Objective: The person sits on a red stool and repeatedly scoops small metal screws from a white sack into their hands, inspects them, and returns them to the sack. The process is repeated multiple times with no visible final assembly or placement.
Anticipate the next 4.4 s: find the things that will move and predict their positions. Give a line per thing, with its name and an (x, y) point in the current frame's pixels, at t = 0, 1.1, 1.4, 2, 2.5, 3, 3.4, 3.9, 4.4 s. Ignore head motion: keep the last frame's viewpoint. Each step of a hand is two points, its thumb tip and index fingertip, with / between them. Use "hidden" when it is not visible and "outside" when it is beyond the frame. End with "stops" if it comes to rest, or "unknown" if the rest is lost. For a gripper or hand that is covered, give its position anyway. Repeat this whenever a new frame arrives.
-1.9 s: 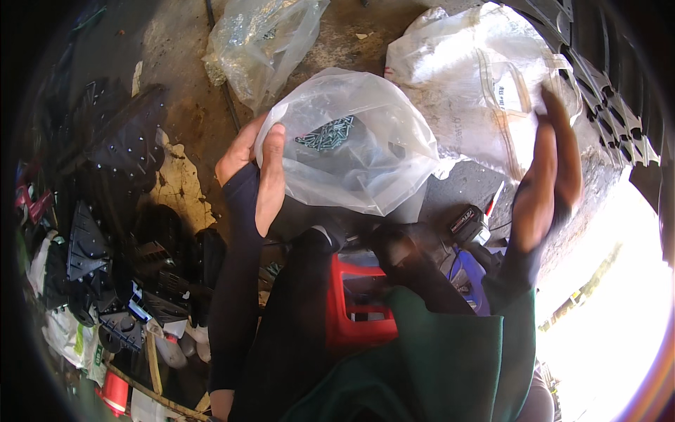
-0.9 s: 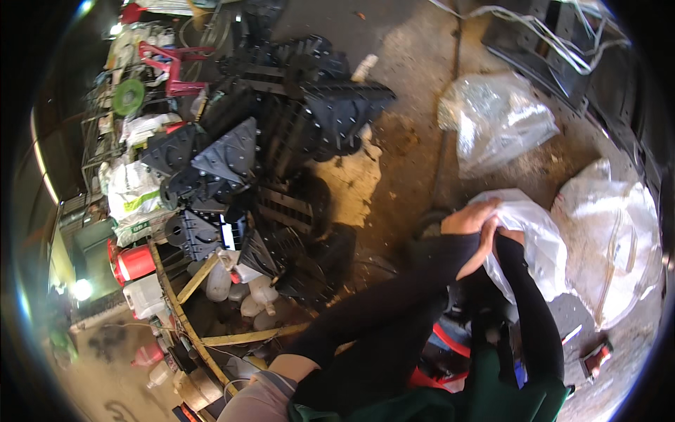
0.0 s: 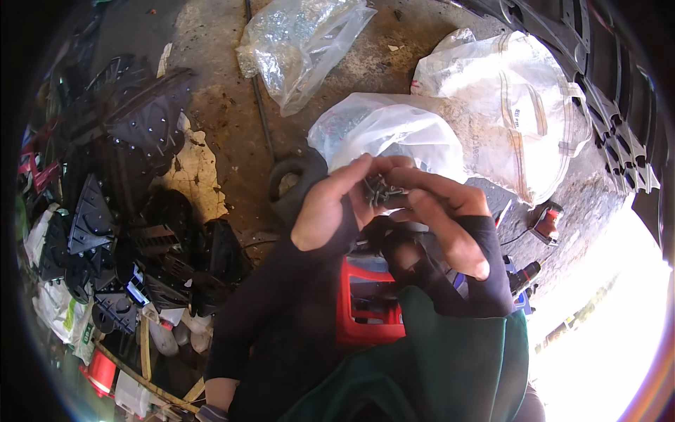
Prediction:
translucent white plastic bag: (388, 135) (388, 135) (388, 135) (389, 152) (381, 147) (383, 141) (393, 177) (390, 145) (353, 133)
handful of small metal screws: (380, 190) (399, 177) (405, 184) (567, 116) hidden hidden hidden hidden hidden
handful of small metal screws: hidden hidden hidden hidden hidden hidden hidden (379, 154) (378, 171)
left hand: (364, 152)/(406, 161) (351, 162)/(392, 162) (348, 171)/(394, 162) (344, 171)/(323, 133) (306, 147)/(300, 124) (314, 141)/(320, 139) (432, 228)/(432, 207) (321, 148)/(321, 137) (364, 208)/(367, 163)
right hand: (417, 204)/(398, 186) (411, 145)/(375, 148) (409, 153)/(381, 161) (569, 93)/(552, 91) (512, 143)/(504, 117) (355, 159)/(361, 139) (349, 174)/(354, 153) (388, 137)/(368, 135) (397, 143)/(364, 148)

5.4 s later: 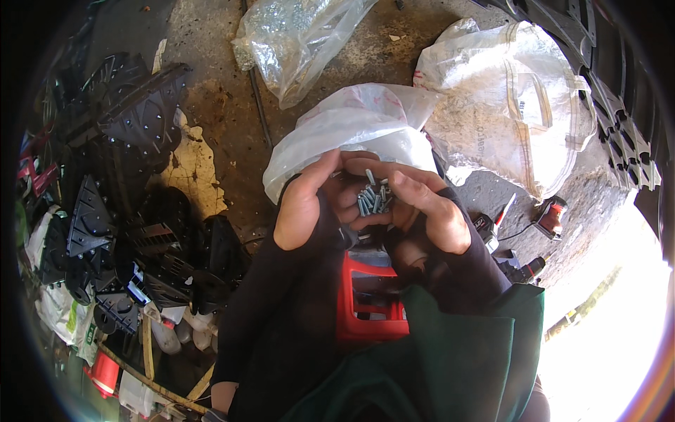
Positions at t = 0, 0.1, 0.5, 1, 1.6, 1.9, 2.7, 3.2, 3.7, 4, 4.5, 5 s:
handful of small metal screws: (373, 197) (372, 203) (373, 214) (385, 194) (400, 193) (400, 193) (393, 177) (423, 202) (405, 214) (396, 196) (390, 189) (388, 164)
left hand: (328, 148)/(367, 156) (331, 147)/(374, 160) (334, 143)/(373, 153) (359, 180)/(368, 169) (372, 192)/(367, 185) (376, 190)/(370, 184) (250, 59)/(275, 59) (335, 192)/(365, 202) (356, 137)/(411, 162) (374, 143)/(415, 157) (376, 142)/(410, 150) (384, 142)/(420, 152)
right hand: (398, 168)/(351, 168) (395, 172)/(349, 171) (405, 179)/(355, 171) (407, 183)/(367, 163) (396, 194)/(380, 181) (396, 189)/(382, 181) (416, 168)/(378, 154) (442, 227)/(402, 175) (426, 237)/(391, 198) (426, 211)/(391, 176) (425, 198)/(397, 183) (420, 187)/(394, 174)

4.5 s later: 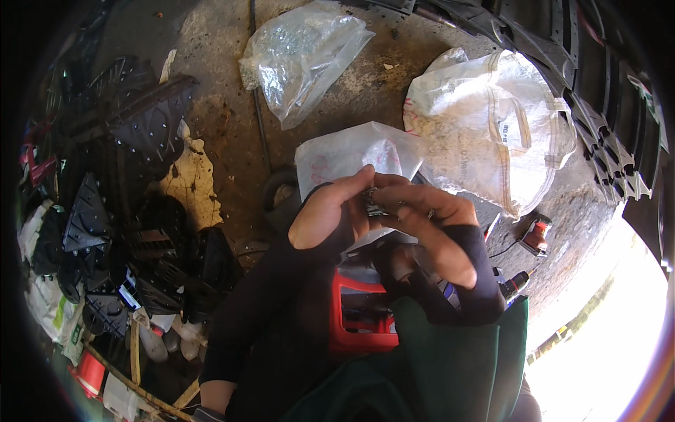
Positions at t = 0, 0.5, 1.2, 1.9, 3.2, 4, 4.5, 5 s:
handful of small metal screws: (378, 206) (376, 184) (431, 184) hidden (477, 143) hidden hidden hidden
few small metal nuts: hidden hidden (513, 175) hidden (526, 193) (520, 192) hidden hidden
left hand: (367, 164)/(397, 171) (374, 164)/(406, 174) (448, 164)/(460, 169) (506, 160)/(493, 176) (487, 112)/(494, 132) (516, 188)/(523, 163) (514, 181)/(524, 173) (387, 124)/(384, 117)
right hand: (409, 214)/(384, 200) (404, 203)/(382, 192) (525, 167)/(516, 149) (527, 169)/(525, 152) (536, 180)/(527, 170) (533, 185)/(524, 162) (521, 191)/(512, 175) (504, 195)/(483, 197)

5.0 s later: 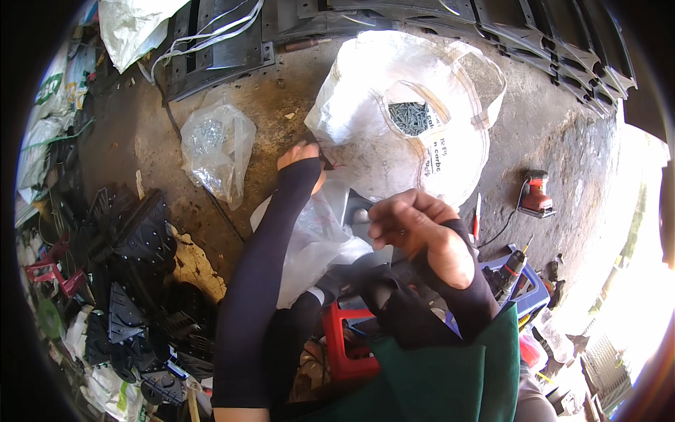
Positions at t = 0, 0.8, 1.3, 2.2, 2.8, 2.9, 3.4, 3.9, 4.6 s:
translucent white plastic bag: (314, 237) (314, 237) (314, 237) (315, 221) (318, 193) (319, 194) (317, 187) (312, 181) (312, 195)
left hand: (318, 164)/(314, 159) (268, 146)/(258, 143) (227, 157)/(214, 165) (297, 271)/(270, 240) (235, 238)/(242, 232) (236, 232)/(245, 227) (231, 233)/(242, 229) (225, 239)/(231, 235) (230, 236)/(238, 229)
right hand: (408, 203)/(387, 214) (369, 195)/(349, 198) (278, 176)/(270, 187) (355, 249)/(348, 205) (294, 209)/(316, 120) (302, 215)/(354, 131) (351, 227)/(362, 183) (346, 206)/(354, 185) (290, 203)/(282, 194)

